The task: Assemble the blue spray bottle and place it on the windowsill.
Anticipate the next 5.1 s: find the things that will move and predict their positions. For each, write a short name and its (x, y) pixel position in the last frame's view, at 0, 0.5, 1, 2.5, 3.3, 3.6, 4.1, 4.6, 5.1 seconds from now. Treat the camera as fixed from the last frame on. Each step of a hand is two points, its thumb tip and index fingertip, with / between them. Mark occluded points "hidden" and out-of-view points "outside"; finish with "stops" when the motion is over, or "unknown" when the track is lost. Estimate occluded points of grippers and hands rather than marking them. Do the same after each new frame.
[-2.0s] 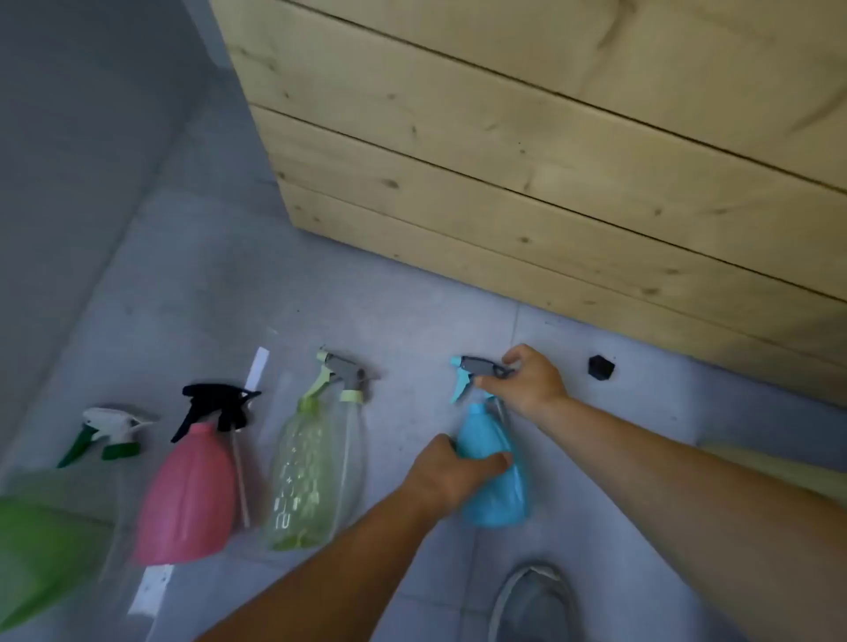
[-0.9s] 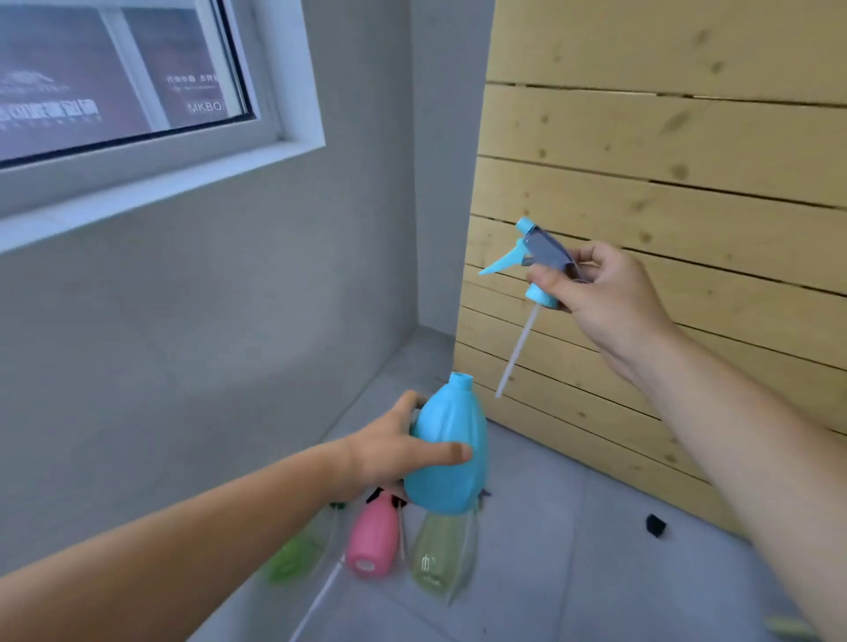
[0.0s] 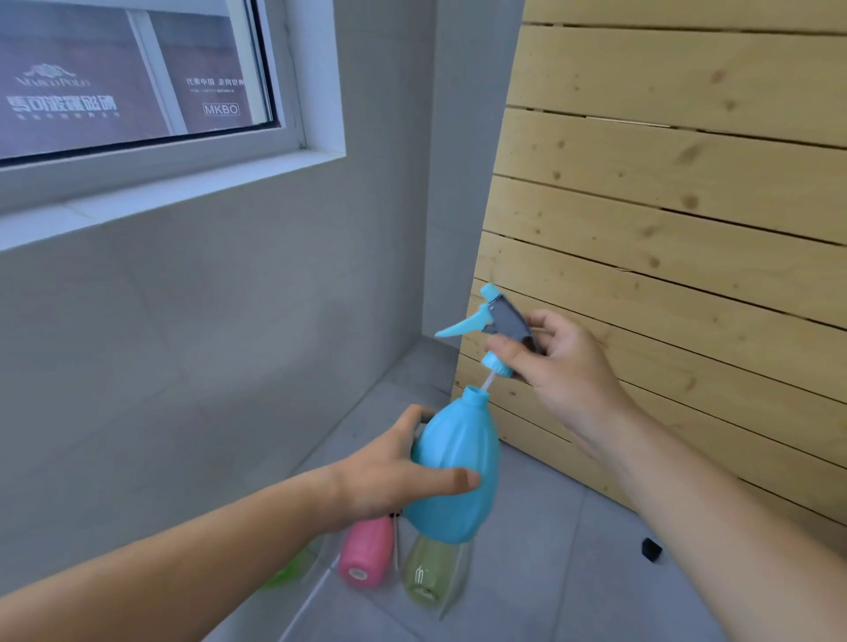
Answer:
blue bottle body: (455, 469) (443, 451) (455, 442) (445, 450) (434, 442) (429, 435) (363, 306) (278, 120) (277, 125)
blue and grey spray head: (504, 322) (478, 334) (471, 326) (457, 320) (450, 316) (448, 312) (331, 169) outside (235, 19)
left hand: (477, 481)/(451, 435) (457, 455)/(451, 429) (484, 434)/(468, 417) (451, 441)/(469, 439) (438, 407)/(444, 406) (437, 403)/(436, 396) (332, 277)/(338, 282) (249, 88)/(261, 94) (254, 107)/(241, 103)
right hand: (490, 341)/(499, 327) (473, 374)/(466, 346) (469, 360)/(467, 343) (463, 348)/(448, 349) (455, 348)/(447, 344) (452, 343)/(442, 341) (367, 307)/(372, 255) (270, 103)/(259, 75) (273, 108)/(268, 90)

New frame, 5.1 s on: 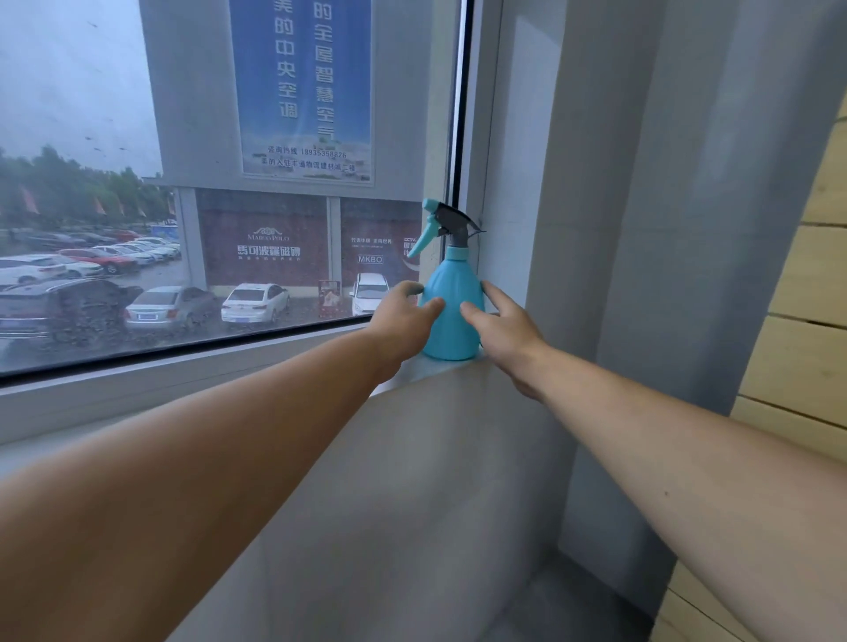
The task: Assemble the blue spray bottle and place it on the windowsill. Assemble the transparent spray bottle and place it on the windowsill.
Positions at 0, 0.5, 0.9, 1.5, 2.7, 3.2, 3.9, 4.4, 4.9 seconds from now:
left hand: (442, 300)/(425, 291) (436, 305)/(417, 293) (442, 315)/(413, 301) outside outside outside outside unknown
right hand: (465, 304)/(463, 285) (455, 314)/(478, 277) (497, 336)/(520, 306) outside outside outside outside outside outside

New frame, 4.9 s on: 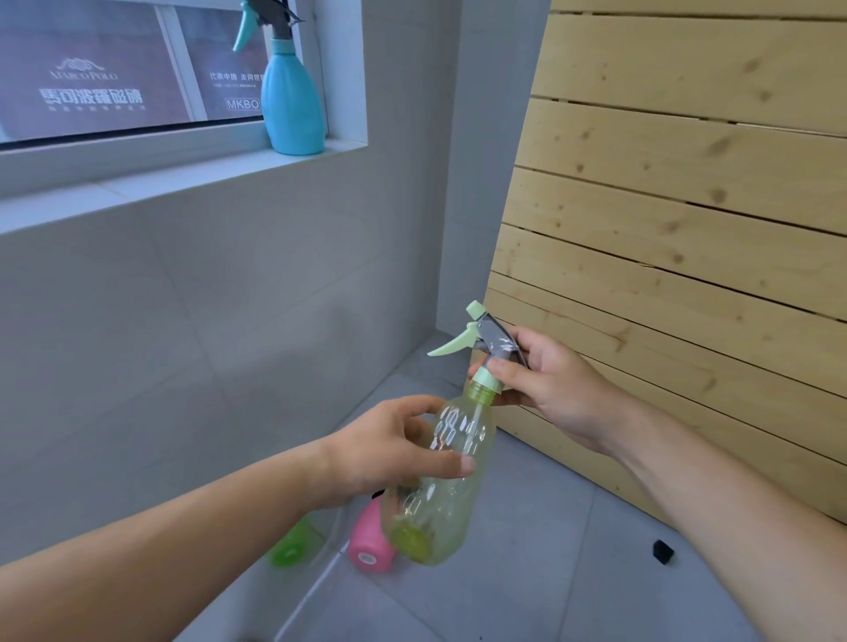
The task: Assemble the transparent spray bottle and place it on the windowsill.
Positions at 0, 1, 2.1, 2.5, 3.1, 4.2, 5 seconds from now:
transparent yellowish bottle body: (441, 481) (440, 476) (451, 464) (447, 457) (450, 431) (221, 113) (228, 110)
pale green and grey spray head: (492, 338) (492, 340) (461, 316) (456, 315) (472, 287) outside outside
left hand: (470, 468)/(471, 432) (483, 458)/(478, 426) (467, 446)/(476, 413) (473, 443)/(465, 414) (455, 425)/(460, 403) (187, 85)/(194, 87) (196, 80)/(187, 76)
right hand: (487, 361)/(474, 348) (473, 369)/(470, 358) (476, 355)/(457, 344) (459, 352)/(457, 342) (485, 326)/(471, 318) (211, 90)/(219, 68) (220, 95)/(235, 77)

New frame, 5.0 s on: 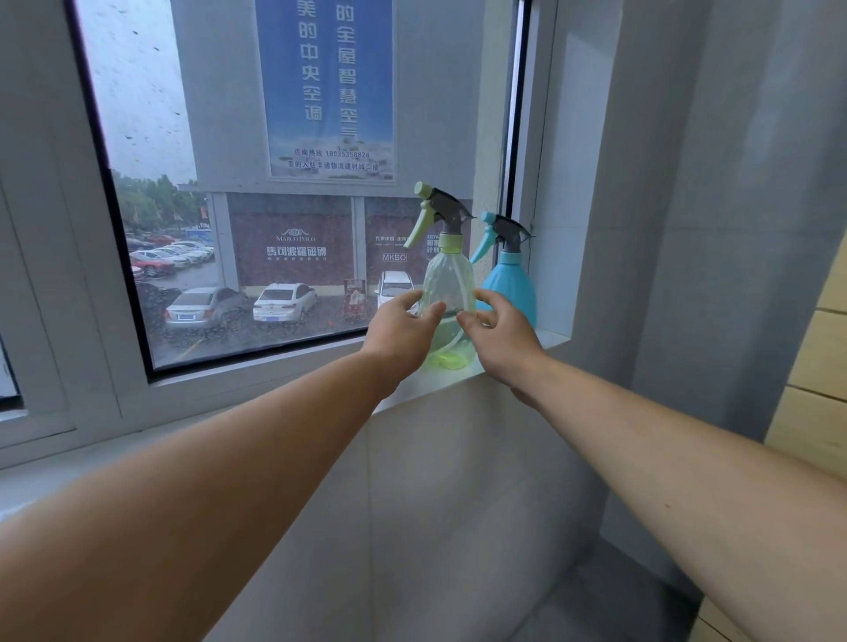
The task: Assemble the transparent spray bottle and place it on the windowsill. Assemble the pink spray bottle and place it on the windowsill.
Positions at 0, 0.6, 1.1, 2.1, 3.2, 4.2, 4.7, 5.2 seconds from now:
left hand: (442, 296)/(427, 288) (444, 296)/(397, 295) outside outside outside outside outside outside
right hand: (460, 310)/(471, 289) (487, 313)/(502, 298) outside outside outside outside outside outside

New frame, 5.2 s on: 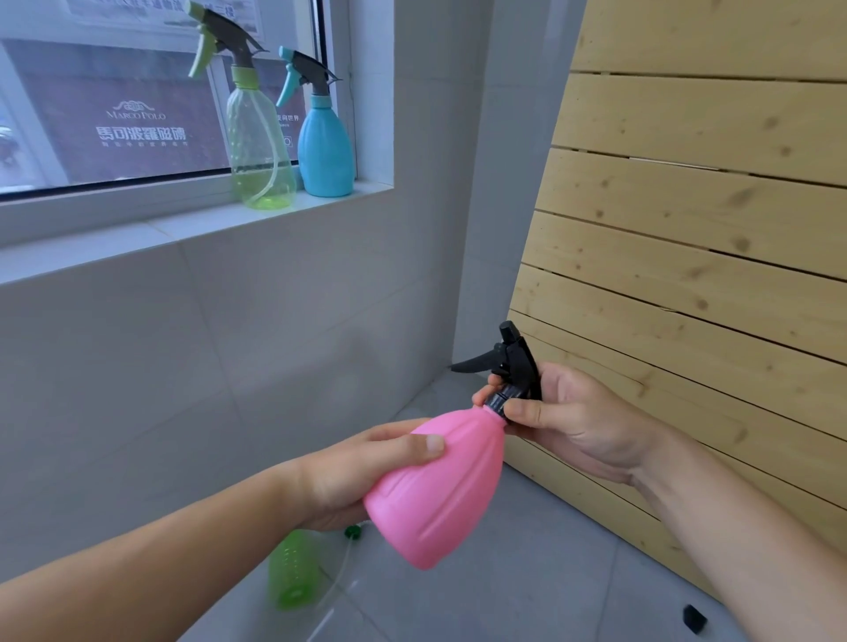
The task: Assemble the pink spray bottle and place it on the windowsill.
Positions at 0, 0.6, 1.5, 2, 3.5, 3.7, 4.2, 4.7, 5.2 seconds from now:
pink bottle body: (439, 484) (453, 460) (449, 477) (449, 463) (245, 231) (176, 168) (161, 173) (177, 170) (177, 167)
black spray head: (512, 361) (498, 354) (470, 349) (480, 346) (204, 78) (112, 13) (100, 50) (123, 52) (125, 55)
left hand: (456, 452)/(480, 436) (458, 433)/(451, 401) (465, 453)/(474, 448) (482, 456)/(459, 425) (215, 199)/(232, 182) (144, 143)/(156, 130) (135, 147)/(135, 144) (167, 162)/(144, 140) (161, 164)/(107, 140)
right hand: (501, 407)/(487, 384) (487, 382)/(486, 377) (477, 379)/(470, 371) (479, 377)/(476, 373) (248, 222)/(258, 191) (171, 156)/(186, 122) (151, 151)/(171, 129) (170, 148)/(200, 127) (199, 157)/(226, 138)

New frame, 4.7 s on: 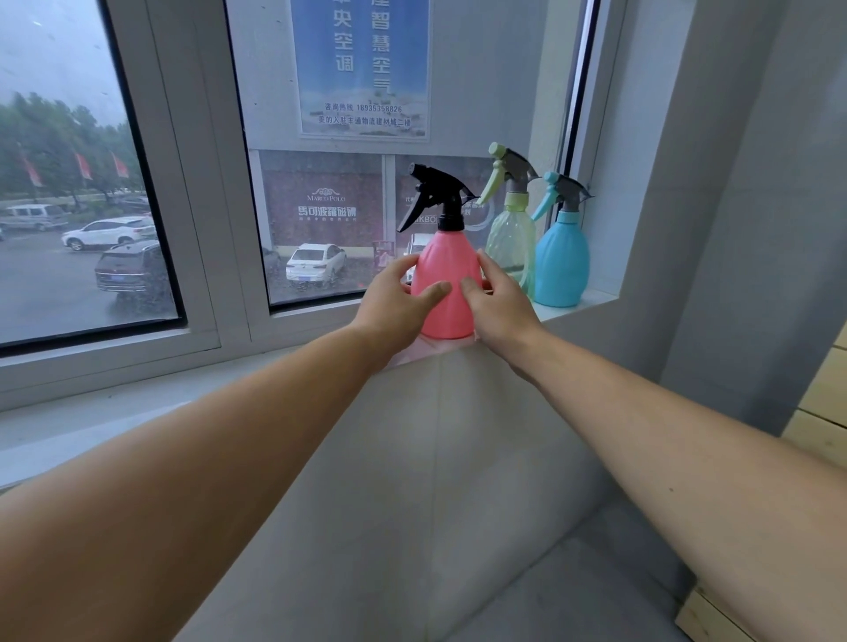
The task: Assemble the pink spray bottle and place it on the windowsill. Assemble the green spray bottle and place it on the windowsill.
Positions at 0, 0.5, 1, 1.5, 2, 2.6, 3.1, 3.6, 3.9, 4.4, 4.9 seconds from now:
left hand: (452, 282)/(426, 258) (450, 286)/(399, 258) (543, 466)/(521, 461) outside outside outside outside outside outside outside outside
right hand: (460, 271)/(473, 247) (481, 279)/(496, 258) (578, 482)/(576, 478) outside outside outside outside outside outside outside outside

